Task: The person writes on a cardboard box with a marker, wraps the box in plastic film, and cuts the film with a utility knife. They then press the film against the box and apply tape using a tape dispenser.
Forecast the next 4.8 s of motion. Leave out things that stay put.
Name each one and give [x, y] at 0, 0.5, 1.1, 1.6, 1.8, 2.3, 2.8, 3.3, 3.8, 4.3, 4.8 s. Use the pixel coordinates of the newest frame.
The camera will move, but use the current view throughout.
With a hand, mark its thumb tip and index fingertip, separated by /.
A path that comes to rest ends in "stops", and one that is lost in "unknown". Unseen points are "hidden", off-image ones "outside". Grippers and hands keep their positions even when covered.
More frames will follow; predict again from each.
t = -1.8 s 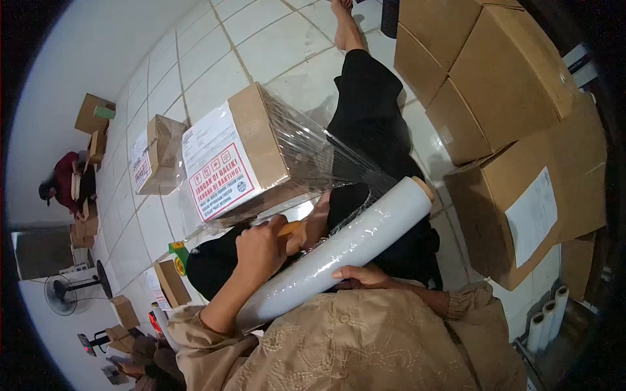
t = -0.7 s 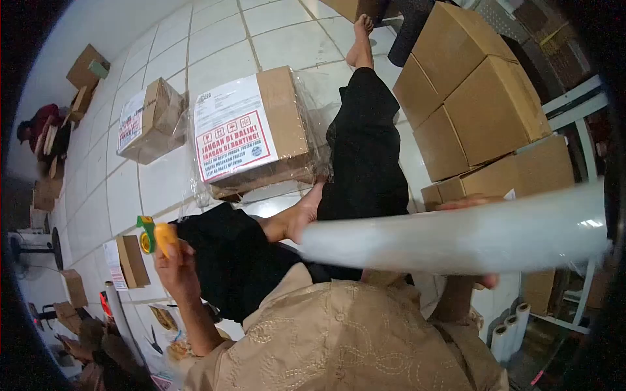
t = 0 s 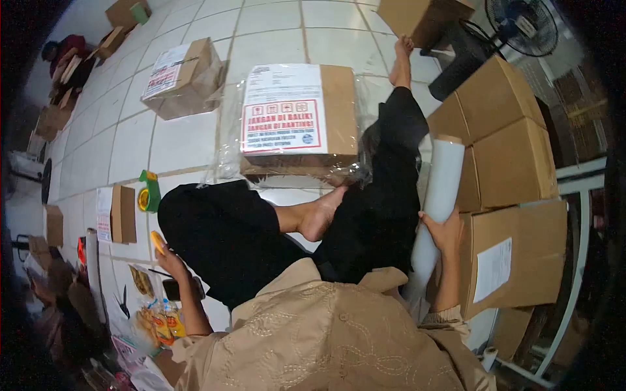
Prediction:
film-wrapped cardboard box with red and white label: [299, 119] [299, 119] [299, 119] [299, 119] [299, 119] [299, 110] [307, 73] [302, 78] stops
roll of clear plastic film: [436, 217] [423, 213] [426, 187] stops
left hand: [163, 242]/[163, 240] [165, 239]/[168, 237] [218, 167]/[236, 166] [227, 161]/[229, 167] [196, 187]/[190, 185] [274, 123]/[230, 108] [257, 40]/[239, 29] [251, 136]/[227, 113] [240, 140]/[236, 141] [257, 146]/[254, 155] [248, 147]/[240, 151]
right hand: [423, 213]/[450, 206] [415, 208]/[437, 206] [347, 176]/[325, 175] [383, 159]/[376, 161] [428, 140]/[428, 136] [318, 57]/[324, 70] [350, 67]/[354, 78] [325, 147]/[356, 115] [351, 150]/[352, 160] [295, 142]/[290, 137] [310, 107]/[300, 109]

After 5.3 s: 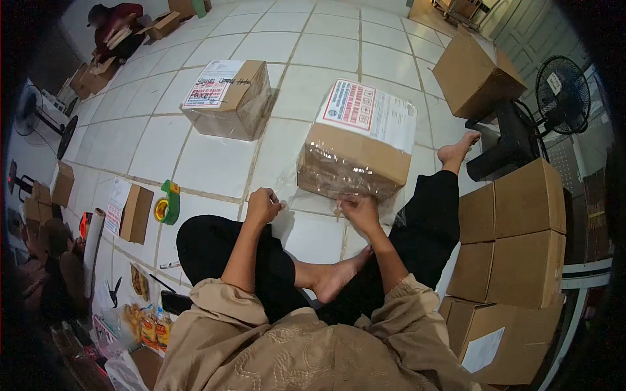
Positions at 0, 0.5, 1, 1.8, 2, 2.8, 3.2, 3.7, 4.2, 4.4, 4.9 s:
left hand: [283, 205]/[274, 205] [278, 210]/[269, 210] [305, 193]/[312, 195] [288, 191]/[293, 193] [286, 198]/[292, 200] [279, 211]/[282, 204] [324, 212]/[324, 196] [311, 206]/[316, 200] [300, 206]/[308, 205] [291, 224]/[279, 213] [278, 200]/[276, 198]
right hand: [341, 203]/[343, 195] [367, 237]/[369, 230] [376, 215]/[366, 206] [395, 228]/[386, 224] [390, 228]/[377, 223] [380, 238]/[378, 226] [366, 214]/[347, 207] [384, 216]/[375, 217] [395, 222]/[386, 225] [373, 243]/[365, 248] [338, 197]/[314, 186]

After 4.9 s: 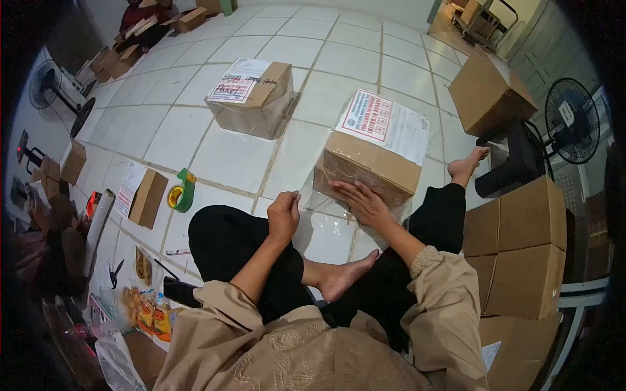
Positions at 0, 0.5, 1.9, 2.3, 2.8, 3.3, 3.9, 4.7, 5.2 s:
left hand: [295, 197]/[293, 194] [313, 190]/[312, 170] [363, 196]/[361, 193] [324, 202]/[318, 192] [342, 227]/[342, 224] [351, 189]/[347, 188] [352, 191]/[348, 189] [352, 196]/[349, 191] [345, 196]/[347, 190]
right hand: [352, 199]/[331, 187] [342, 221]/[330, 205] [349, 192]/[337, 175] [355, 176]/[335, 158] [357, 175]/[335, 154] [397, 220]/[409, 220] [356, 205]/[360, 214] [343, 187]/[350, 197] [351, 202]/[354, 198]

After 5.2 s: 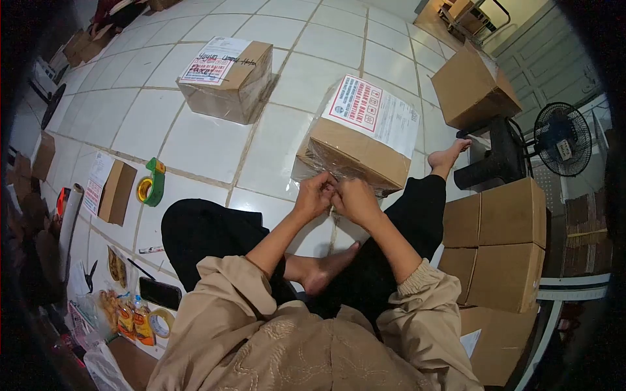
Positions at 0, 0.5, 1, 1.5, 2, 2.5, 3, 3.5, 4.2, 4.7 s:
film-wrapped cardboard box with red and white label: [358, 137] [358, 137] [368, 127] [372, 119] stops
left hand: [329, 188]/[331, 183] [328, 183]/[323, 179] [328, 195]/[319, 185] [375, 166]/[367, 168] [354, 162]/[351, 165] [333, 175]/[324, 166] [332, 175]/[330, 177] [330, 199]/[326, 193] [333, 204]/[334, 197] [345, 168]/[344, 163]
right hand: [337, 196]/[339, 191] [341, 184]/[328, 163] [358, 150]/[351, 115] [366, 127]/[360, 98] [362, 141]/[362, 97] [361, 148]/[365, 92] [360, 152]/[363, 97] [361, 144]/[365, 94] [359, 146]/[366, 96] [358, 136]/[364, 96]

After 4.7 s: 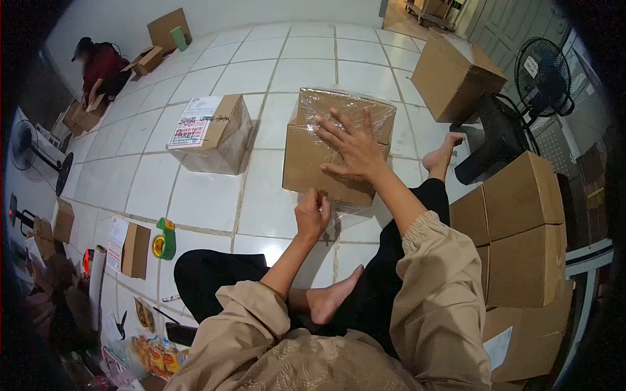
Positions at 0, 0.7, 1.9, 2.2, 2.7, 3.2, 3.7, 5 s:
film-wrapped cardboard box with red and white label: [337, 147] [338, 147] [338, 148] [338, 149] [335, 162] [332, 167] stops
green and yellow tape dispenser: [164, 240] [164, 240] [164, 240] [164, 240] [164, 240] [164, 240] [164, 240] [265, 300]
left hand: [324, 199]/[321, 194] [347, 193]/[339, 194] [315, 175]/[313, 180] [312, 215]/[312, 221] [314, 222]/[317, 224] [297, 221]/[303, 219] [204, 213]/[201, 205] [258, 299]/[242, 306]
right hand: [322, 167]/[317, 127] [329, 170]/[311, 165] [327, 183]/[319, 161] [325, 183]/[320, 164] [318, 217]/[311, 205] [318, 225]/[302, 213] [311, 221]/[302, 212] [299, 264]/[296, 263]

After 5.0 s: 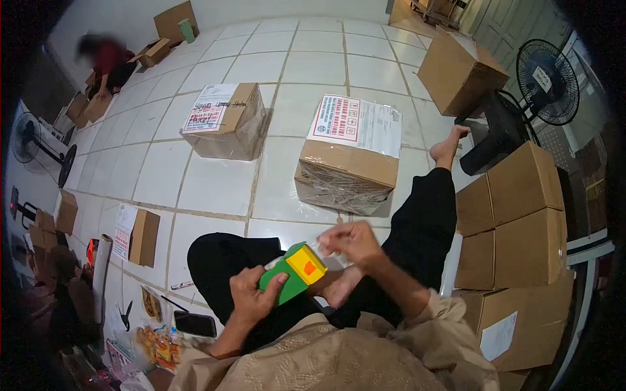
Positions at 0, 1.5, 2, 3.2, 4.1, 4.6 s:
film-wrapped cardboard box with red and white label: [349, 154] [352, 137] [353, 121] [351, 144] [370, 141] [386, 144]
green and yellow tape dispenser: [292, 274] [355, 137] [339, 193] [239, 187] stops
left hand: [283, 275]/[266, 283] [343, 136]/[338, 157] [330, 199]/[326, 213] [299, 193]/[316, 197] [391, 188]/[374, 158] [387, 81]/[381, 63]
right hand: [325, 238]/[320, 239] [372, 103]/[367, 85] [372, 72]/[368, 66] [357, 151]/[361, 130] [441, 125]/[418, 122] [420, 189]/[428, 176]

